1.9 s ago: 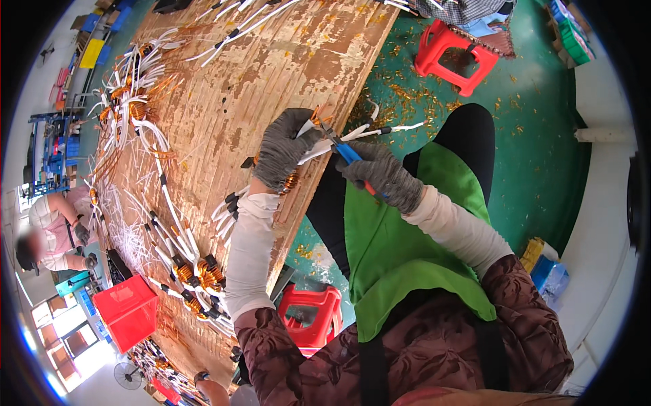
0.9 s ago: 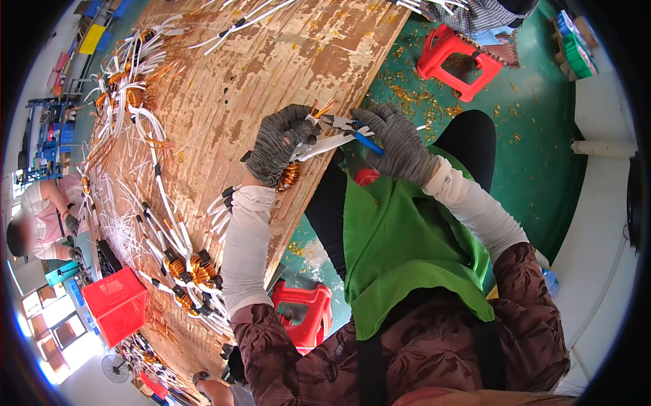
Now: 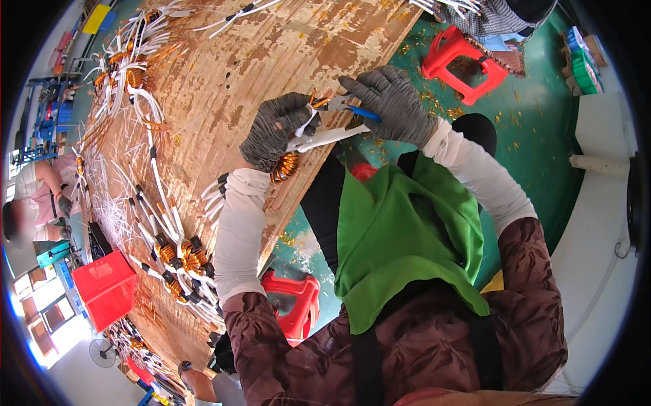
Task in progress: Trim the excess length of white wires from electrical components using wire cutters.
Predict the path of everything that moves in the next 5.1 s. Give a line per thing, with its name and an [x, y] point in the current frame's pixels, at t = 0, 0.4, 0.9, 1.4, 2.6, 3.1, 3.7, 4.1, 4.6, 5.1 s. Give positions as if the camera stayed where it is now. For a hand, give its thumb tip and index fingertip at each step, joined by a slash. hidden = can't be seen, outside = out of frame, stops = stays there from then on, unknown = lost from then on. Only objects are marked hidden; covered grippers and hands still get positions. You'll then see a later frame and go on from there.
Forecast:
blue-handled wire cutters: [356, 109] [355, 112] [350, 135] [359, 151] [348, 125] [356, 135] [422, 109] [358, 127] stops
copper coil with white wires: [282, 162] [282, 163] [279, 158] [272, 145] [271, 145] [272, 144] [279, 160] stops
left hand: [312, 111]/[316, 108] [312, 111]/[316, 106] [333, 118]/[321, 107] [347, 134]/[325, 121] [343, 123]/[326, 108] [339, 122]/[325, 113] [325, 118]/[314, 104] [315, 117]/[319, 106] [317, 114]/[322, 106] [324, 116]/[326, 110]
right hand: [369, 116]/[346, 80] [366, 121]/[344, 88] [358, 152]/[343, 144] [357, 167]/[349, 148] [357, 138]/[358, 106] [359, 152]/[349, 147] [420, 128]/[423, 91] [372, 145]/[366, 103] [363, 146]/[358, 103] [360, 149]/[352, 128]

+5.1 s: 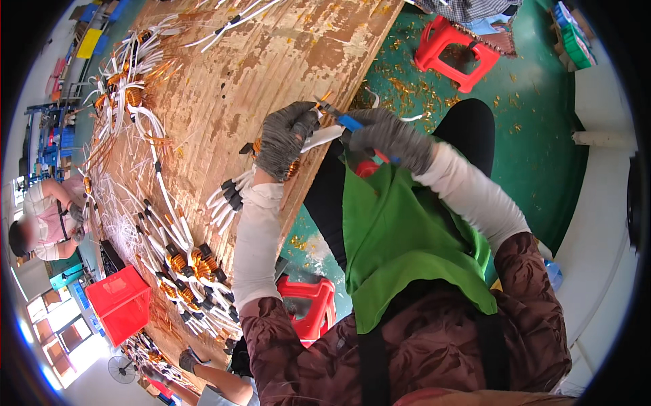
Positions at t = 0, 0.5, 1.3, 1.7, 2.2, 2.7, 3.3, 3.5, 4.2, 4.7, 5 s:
blue-handled wire cutters: [348, 122] [353, 108] [360, 135] [363, 148] [363, 151] [414, 129] [350, 123] [345, 117] [411, 105] [410, 175] [415, 177]
copper coil with white wires: [279, 160] [277, 173] [272, 151] [272, 155] [271, 158] [275, 154] [276, 152] [271, 153] [268, 184] [276, 165] [288, 146]
left hand: [316, 116]/[318, 110] [317, 125]/[320, 128] [344, 128]/[324, 123] [350, 140]/[328, 130] [354, 143]/[328, 129] [337, 134]/[317, 112] [320, 127]/[322, 124] [323, 123]/[323, 123] [331, 159]/[310, 123] [291, 188]/[287, 133] [291, 176]/[299, 128]
right hand: [354, 144]/[344, 124] [371, 109]/[334, 85] [365, 153]/[350, 137] [365, 167]/[352, 140] [367, 165]/[354, 143] [412, 125]/[399, 120] [341, 127]/[335, 123] [338, 126]/[337, 116] [414, 109]/[396, 93] [419, 175]/[403, 167] [418, 187]/[402, 178]

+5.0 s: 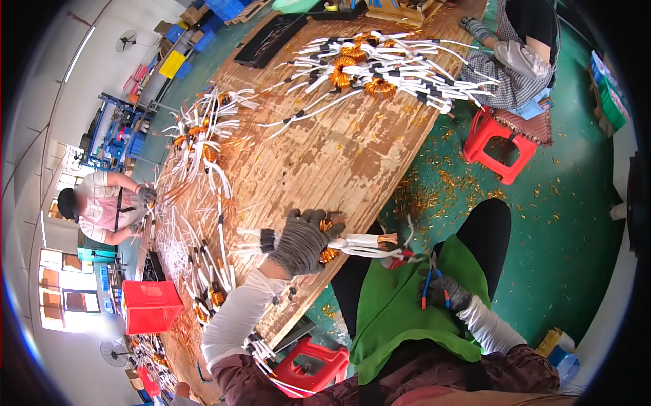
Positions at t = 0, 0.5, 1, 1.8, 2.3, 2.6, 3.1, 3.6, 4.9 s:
blue-handled wire cutters: [433, 274] [437, 269] [434, 259] [433, 266] [435, 263] [437, 263] [438, 264] [440, 257] [398, 227]
copper coil with white wires: [323, 240] [303, 95] [302, 103] stops
copper coil with white wires: [218, 296] [218, 296] [218, 296] [237, 304] [281, 231] [284, 234] [281, 231] [294, 246] [299, 249]
left hand: [324, 259]/[338, 223] [304, 118]/[313, 94] [330, 263]/[330, 245] [250, 298]/[231, 287] [281, 223]/[270, 218] [305, 250]/[302, 236] [331, 248]/[325, 227] [344, 233]/[331, 222] [372, 215]/[376, 211]
right hand: [434, 283]/[423, 273] [438, 272]/[432, 269] [435, 269]/[429, 270] [437, 259]/[428, 260] [439, 259]/[429, 259] [438, 264]/[429, 261] [439, 264]/[430, 261] [438, 265]/[432, 255] [403, 243]/[399, 212]

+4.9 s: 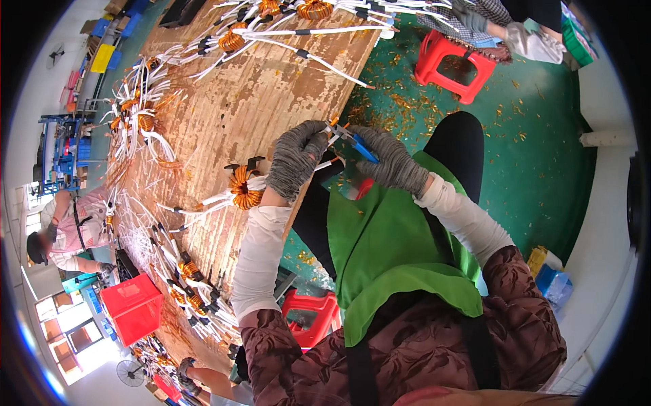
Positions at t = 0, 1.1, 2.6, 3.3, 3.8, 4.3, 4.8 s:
blue-handled wire cutters: [357, 145] [358, 152] [394, 157] [369, 167] stops
copper coil with white wires: [245, 187] [247, 187] [258, 180] stops
left hand: [325, 136]/[329, 132] [334, 142]/[336, 140] [342, 160]/[349, 154] [337, 148]/[333, 139] [337, 144]/[333, 138] [337, 147]/[331, 141] [344, 156]/[343, 152]
right hand: [366, 162]/[355, 129] [368, 164]/[354, 134] [398, 176]/[388, 157] [374, 186]/[366, 156] [379, 190]/[365, 155] [376, 185]/[364, 154] [375, 175]/[370, 147]

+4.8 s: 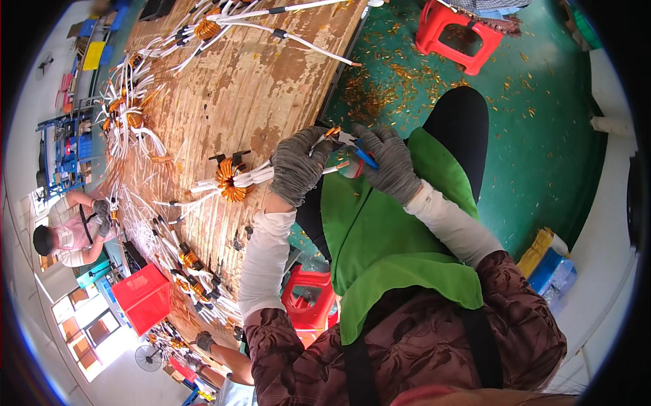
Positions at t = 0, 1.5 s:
blue-handled wire cutters: [360, 152] [367, 168]
left hand: [329, 141]/[329, 136] [355, 155]/[335, 142]
right hand: [366, 159]/[358, 130] [372, 195]/[361, 162]

